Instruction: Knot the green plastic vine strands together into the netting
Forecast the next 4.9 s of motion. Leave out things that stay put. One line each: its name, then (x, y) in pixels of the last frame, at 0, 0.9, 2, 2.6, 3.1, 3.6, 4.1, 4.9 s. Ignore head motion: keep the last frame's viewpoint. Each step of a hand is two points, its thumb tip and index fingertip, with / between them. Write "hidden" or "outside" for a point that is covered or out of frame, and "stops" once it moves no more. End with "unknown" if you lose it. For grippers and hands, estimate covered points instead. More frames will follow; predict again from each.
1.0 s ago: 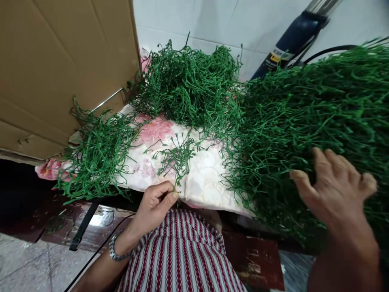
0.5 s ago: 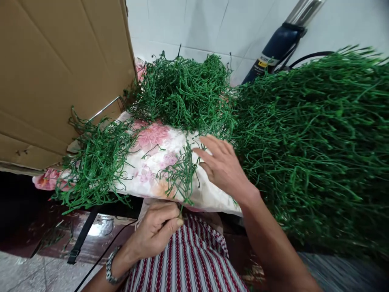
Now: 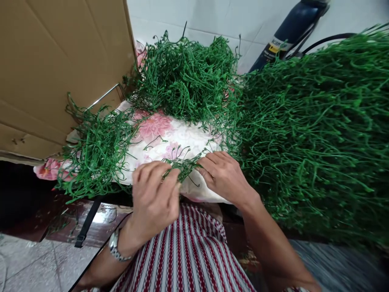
small bunch of green plastic vine strands: (184, 166) (190, 175) (195, 182) (189, 178) (185, 158) (195, 156) (198, 160) (197, 166)
left hand: (176, 183)/(181, 167) (183, 183)/(181, 176) (187, 184)/(192, 169) (179, 151)/(174, 152) (176, 134)/(171, 135) (179, 143)/(175, 144) (196, 160)/(193, 160) (194, 163)/(190, 166)
right hand: (199, 166)/(201, 168) (206, 162)/(194, 147) (206, 168)/(202, 163) (214, 162)/(210, 153) (190, 168)/(188, 158) (235, 179)/(225, 172) (210, 160)/(209, 141) (199, 165)/(199, 146)

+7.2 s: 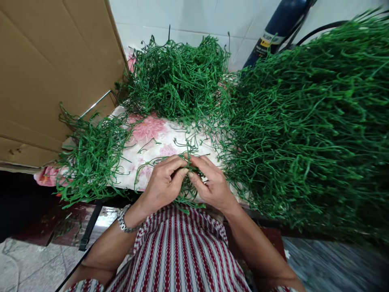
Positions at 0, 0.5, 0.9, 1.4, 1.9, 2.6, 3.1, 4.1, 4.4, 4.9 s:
small bunch of green plastic vine strands: (188, 183) (188, 185) (189, 188) (192, 192) (184, 214) (177, 207) (171, 201) (167, 193) (176, 188) (188, 190)
left hand: (186, 168)/(189, 173) (189, 174)/(183, 180) (189, 169)/(180, 177) (189, 172)/(186, 179) (188, 194)/(182, 205) unknown
right hand: (189, 171)/(185, 161) (200, 174)/(197, 175) (201, 158)/(204, 169) (199, 163)/(197, 166) (202, 199)/(205, 205) unknown

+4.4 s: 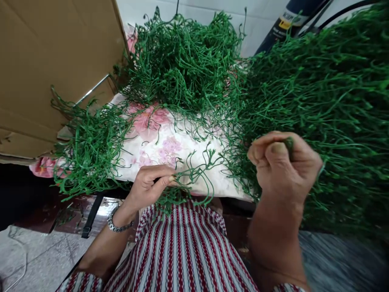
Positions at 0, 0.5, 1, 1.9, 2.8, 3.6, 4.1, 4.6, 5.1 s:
small bunch of green plastic vine strands: (182, 185) (194, 187) (197, 192) hidden (179, 179) (187, 190) (184, 205) (181, 204) (187, 183)
left hand: (172, 178)/(178, 178) (182, 180)/(190, 180) (185, 183)/(192, 185) unknown
right hand: (267, 143)/(254, 141) (203, 198)/(210, 148) (201, 189)/(197, 176) (266, 200)/(257, 194) (295, 166)/(275, 154) (193, 181)/(201, 195) (202, 192)/(211, 202) (235, 194)/(237, 208) (196, 167)/(194, 157)

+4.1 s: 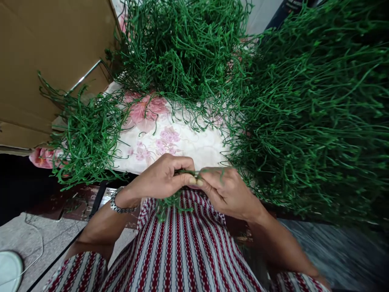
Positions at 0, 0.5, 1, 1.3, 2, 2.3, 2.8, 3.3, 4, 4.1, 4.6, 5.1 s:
small bunch of green plastic vine strands: (179, 195) (175, 193) (183, 172) (186, 175) (201, 167) (205, 164) (200, 162) (198, 159) (199, 158) (200, 158) (198, 160) (199, 161)
left hand: (197, 178)/(186, 184) (185, 168)/(177, 179) (193, 134)/(189, 141) (197, 136)/(192, 140) (187, 109)/(182, 117) (183, 113)/(184, 109) (203, 151)/(202, 150) (194, 148)/(191, 148) (196, 148)/(199, 148) (198, 150)/(202, 150) (193, 148)/(196, 148) (196, 157)/(199, 152)
right hand: (199, 181)/(208, 192) (233, 183)/(235, 198) (193, 156)/(192, 146) (182, 159)/(189, 160) (220, 151)/(216, 158) (222, 144)/(217, 149) (217, 143)/(214, 147) (221, 141)/(218, 145) (207, 149)/(208, 138) (198, 156)/(200, 144) (206, 153)/(205, 153) (203, 154)/(200, 153)

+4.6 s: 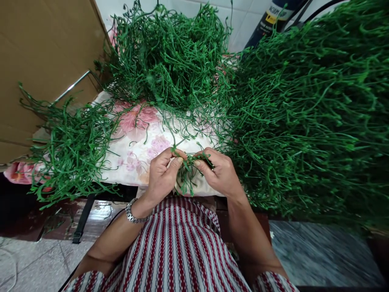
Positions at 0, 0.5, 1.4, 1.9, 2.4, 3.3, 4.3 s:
small bunch of green plastic vine strands: (187, 169) (188, 170) (183, 171) (186, 176) (164, 180) (181, 163) (186, 164)
left hand: (182, 157)/(186, 157) (186, 165)/(189, 161) (184, 165)/(182, 164) (177, 175)/(173, 183) (170, 175)/(170, 181) (174, 157)/(173, 159) (183, 195)/(189, 193)
right hand: (195, 161)/(195, 161) (192, 163)/(190, 161) (190, 167)/(193, 170) (195, 172)/(199, 178) (224, 153)/(230, 166) (177, 176)/(186, 138) (174, 163)/(173, 150)

